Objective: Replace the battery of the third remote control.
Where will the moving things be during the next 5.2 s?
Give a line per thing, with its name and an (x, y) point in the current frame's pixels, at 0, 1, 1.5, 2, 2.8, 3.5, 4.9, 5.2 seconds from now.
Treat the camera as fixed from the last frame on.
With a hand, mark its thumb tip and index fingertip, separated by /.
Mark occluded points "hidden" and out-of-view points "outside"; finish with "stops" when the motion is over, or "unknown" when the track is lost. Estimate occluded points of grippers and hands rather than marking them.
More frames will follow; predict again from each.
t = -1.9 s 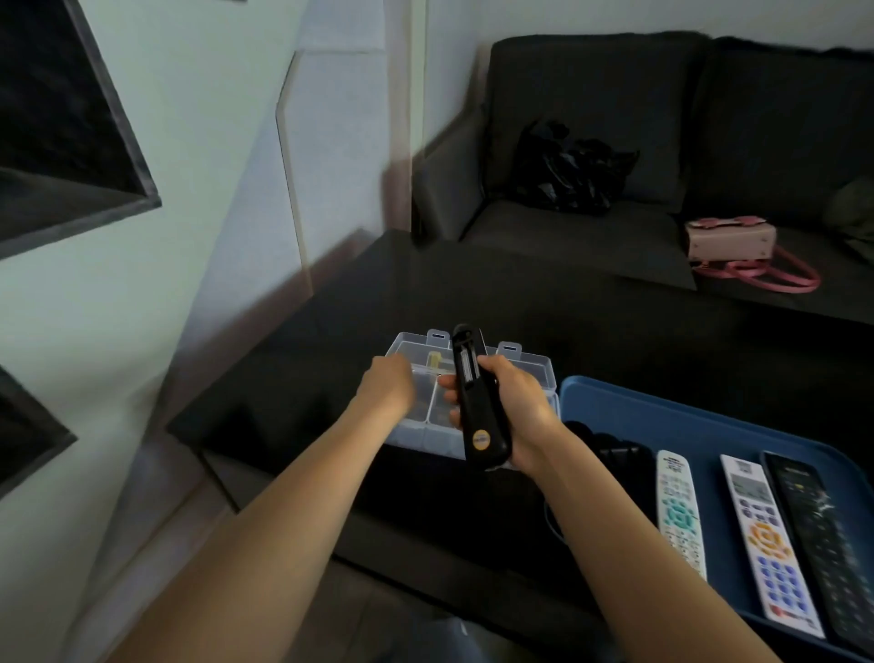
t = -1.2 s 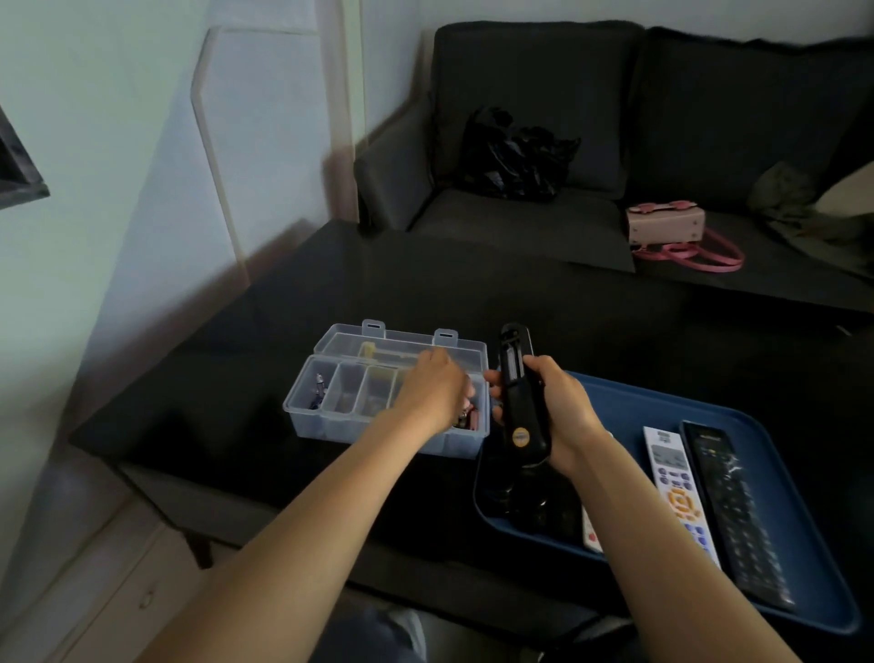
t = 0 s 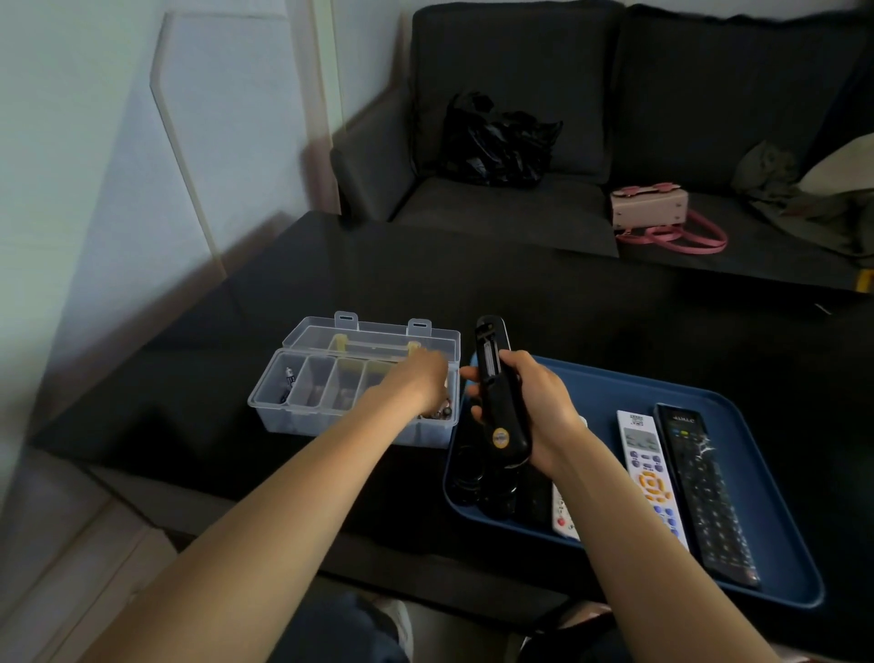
gray remote with black back: (500, 392) (491, 405) (495, 408) (506, 411) (504, 408) (511, 402) (533, 405) (533, 401)
pink battery: hidden hidden hidden (441, 370) (450, 360) (457, 351) (520, 357) (525, 353)
left hand: (437, 386)/(434, 384) (455, 412)/(452, 412) (441, 407)/(430, 388) (436, 339)/(440, 370) (444, 387)/(438, 378) (459, 329)/(468, 323) (520, 347)/(514, 342) (528, 354)/(520, 344)
right hand: (497, 353)/(473, 362) (487, 365)/(463, 375) (492, 367)/(467, 375) (503, 372)/(479, 380) (501, 367)/(481, 377) (509, 364)/(483, 372) (528, 363)/(512, 372) (531, 360)/(513, 367)

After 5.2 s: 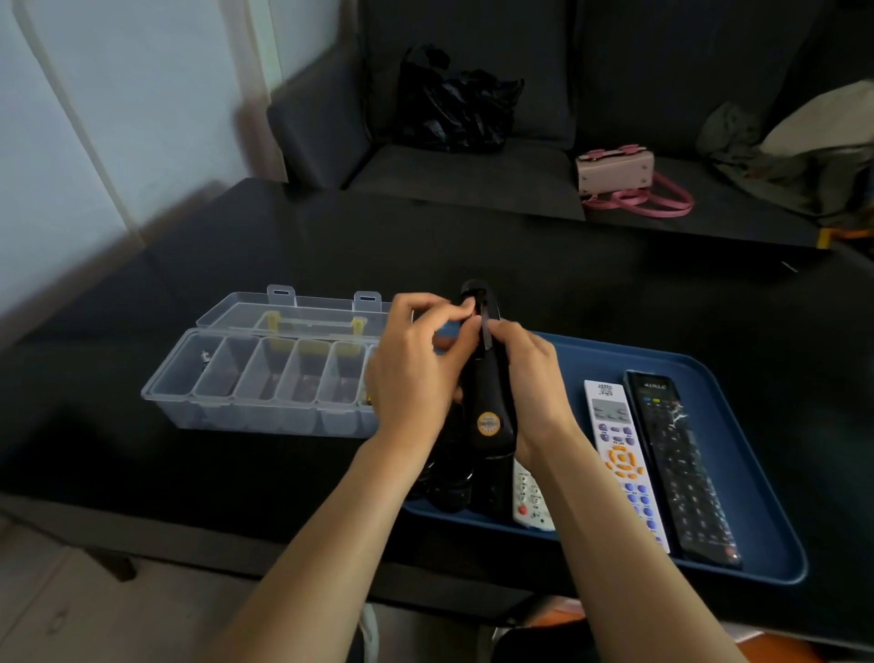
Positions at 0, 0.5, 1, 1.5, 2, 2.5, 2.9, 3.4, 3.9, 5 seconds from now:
gray remote with black back: (485, 373) (487, 370) (483, 383) (493, 379) (503, 379) (512, 383) (513, 384) (566, 414) (571, 407) (544, 396)
black battery cover: hidden hidden hidden hidden hidden hidden hidden hidden (501, 351) (517, 332)
pink battery: (475, 317) (473, 322) (463, 343) (474, 340) (484, 337) (495, 334) (499, 337) (551, 365) (557, 362) (526, 352)
pink battery: hidden hidden (464, 318) (482, 336) (502, 336) (506, 336) (510, 339) (561, 368) (568, 363) (535, 353)
left hand: (478, 318)/(469, 308) (428, 301)/(449, 252) (466, 292)/(449, 304) (501, 331)/(487, 329) (505, 344)/(499, 335) (514, 352)/(491, 284) (514, 357)/(501, 283) (469, 369)/(491, 337) (501, 349)/(505, 342) (503, 332)/(514, 301)
right hand: (482, 324)/(459, 333) (470, 333)/(459, 327) (485, 326)/(449, 341) (495, 328)/(470, 340) (507, 326)/(477, 336) (505, 330)/(478, 349) (501, 339)/(482, 351) (558, 359)/(532, 369) (568, 355)/(542, 360) (537, 346)/(516, 355)

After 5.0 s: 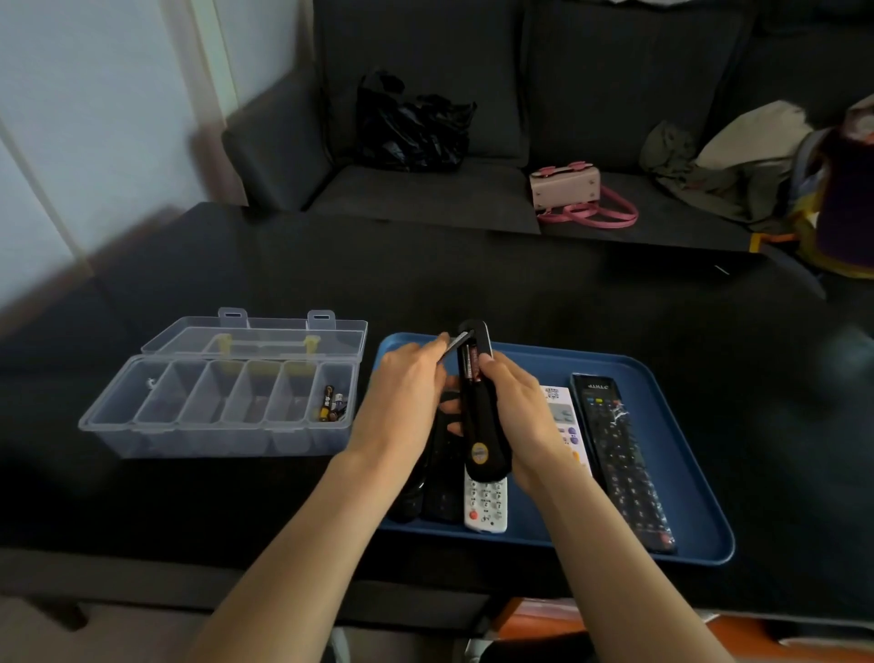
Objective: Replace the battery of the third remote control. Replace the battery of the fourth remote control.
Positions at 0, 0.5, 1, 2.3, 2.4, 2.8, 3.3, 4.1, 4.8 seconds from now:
gray remote with black back: (481, 402) (478, 399) (479, 401) (529, 462) (532, 463) (529, 487) stops
white remote with blue back: (485, 484) (485, 484) (485, 484) (485, 484) (495, 458) (500, 398) (482, 389) (480, 396) (487, 389)
black battery cover: (457, 342) (469, 350) (472, 353) hidden hidden hidden hidden hidden hidden
blue battery cover: hidden hidden hidden hidden hidden hidden (460, 344) (460, 340) (428, 389)
left hand: (443, 343)/(453, 313) (477, 366)/(463, 307) (462, 366)/(464, 321) (491, 401)/(494, 374) (496, 398)/(503, 363) (484, 329)/(480, 307) (455, 342)/(439, 308) (451, 341)/(451, 322) (428, 361)/(424, 362)
right hand: (476, 355)/(456, 364) (480, 351)/(445, 358) (480, 350)/(450, 358) (510, 432)/(528, 407) (516, 424)/(525, 411) (472, 400)/(497, 328) (481, 353)/(449, 365) (470, 346)/(449, 369) (480, 344)/(458, 359)

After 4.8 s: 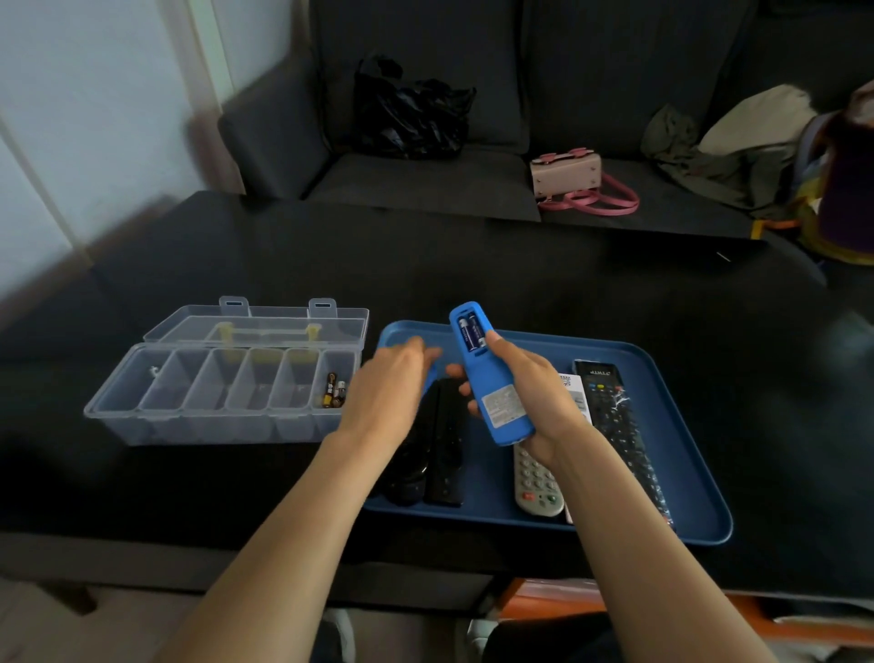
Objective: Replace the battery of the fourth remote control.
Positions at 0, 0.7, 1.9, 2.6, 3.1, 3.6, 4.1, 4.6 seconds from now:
white remote with blue back: (490, 373) (474, 384) (467, 398) (465, 393) (462, 391) (468, 392) stops
blue battery cover: (432, 375) (425, 406) stops
dark blue battery: (466, 334) (450, 338) (435, 358) (438, 352) hidden hidden hidden hidden
dark blue battery: (475, 331) (458, 336) (444, 355) (446, 354) (446, 344) stops
left hand: (430, 348)/(426, 349) (448, 351)/(442, 315) (416, 331)/(419, 332) (434, 328)/(430, 315) (386, 306)/(417, 287) (452, 351)/(443, 305) (452, 349)/(445, 304) (454, 344)/(453, 340)
right hand: (483, 330)/(461, 345) (467, 343)/(444, 353) (455, 356)/(438, 354) (453, 350)/(435, 363) (457, 346)/(438, 358) (467, 345)/(440, 362) (470, 344)/(445, 361) (472, 348)/(447, 365)

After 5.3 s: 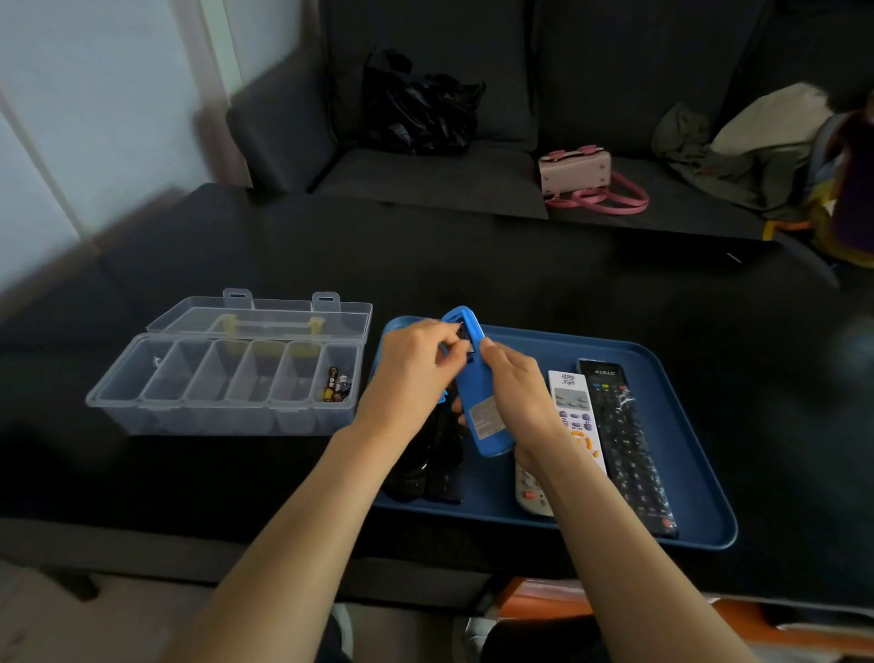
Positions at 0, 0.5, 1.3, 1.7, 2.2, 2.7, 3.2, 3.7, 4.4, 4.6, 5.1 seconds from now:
white remote with blue back: (478, 383) (472, 382) (455, 384) (391, 375) (230, 349) (219, 350) (335, 334) (392, 339) (392, 343) (400, 339) (392, 345)
dark blue battery: (464, 338) (458, 333) (440, 339) (352, 338) hidden hidden hidden hidden hidden hidden hidden
left hand: (465, 345)/(462, 345) (456, 348)/(462, 334) (453, 334)/(439, 328) (355, 316)/(372, 319) (156, 325)/(168, 310) (146, 341)/(155, 309) (278, 327)/(291, 322) (338, 367)/(342, 340) (358, 325)/(343, 334) (335, 314)/(335, 319) (327, 372)/(333, 357)
right hand: (481, 337)/(456, 356) (476, 336)/(451, 358) (459, 342)/(435, 351) (396, 330)/(368, 345) (225, 299)/(205, 316) (222, 299)/(191, 314) (335, 286)/(313, 299) (393, 298)/(374, 306) (395, 303)/(377, 313) (403, 298)/(382, 303) (391, 302)/(372, 313)

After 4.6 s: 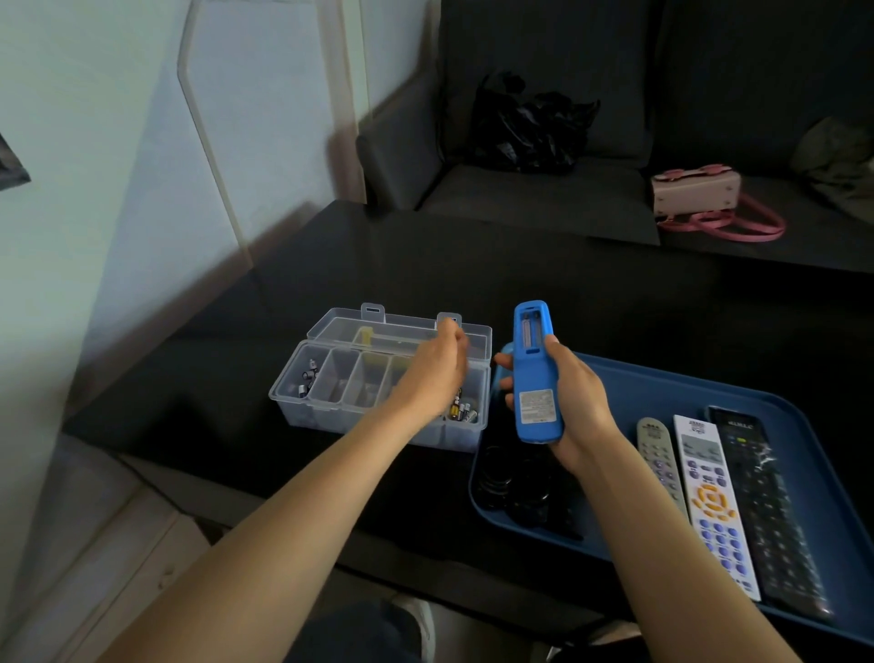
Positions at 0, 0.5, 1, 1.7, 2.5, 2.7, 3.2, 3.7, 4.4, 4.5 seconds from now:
white remote with blue back: (535, 372) (527, 377) (535, 377) (540, 390) (556, 395) (553, 393) (564, 402) (572, 420) (566, 412) (563, 412)
black and gold battery: hidden hidden (466, 346) (520, 338) (537, 342) (539, 339) (554, 353) (564, 374) (564, 365) (561, 367)
black and gold battery: hidden hidden hidden hidden hidden hidden (515, 337) (518, 342) (522, 350) (537, 357)
left hand: (474, 341)/(472, 345) (458, 392)/(462, 378) (469, 316)/(471, 330) (513, 315)/(519, 320) (545, 342)/(527, 327) (544, 339)/(533, 330) (547, 334)/(544, 337) (530, 323)/(554, 322) (538, 340)/(526, 326) (558, 346)/(540, 332)
right hand: (544, 334)/(518, 335) (532, 337)/(508, 343) (542, 338)/(515, 342) (542, 351)/(514, 358) (561, 354)/(530, 360) (563, 350)/(532, 360) (556, 361)/(541, 366) (562, 349)/(543, 373) (581, 364)/(547, 372) (577, 364)/(545, 372)

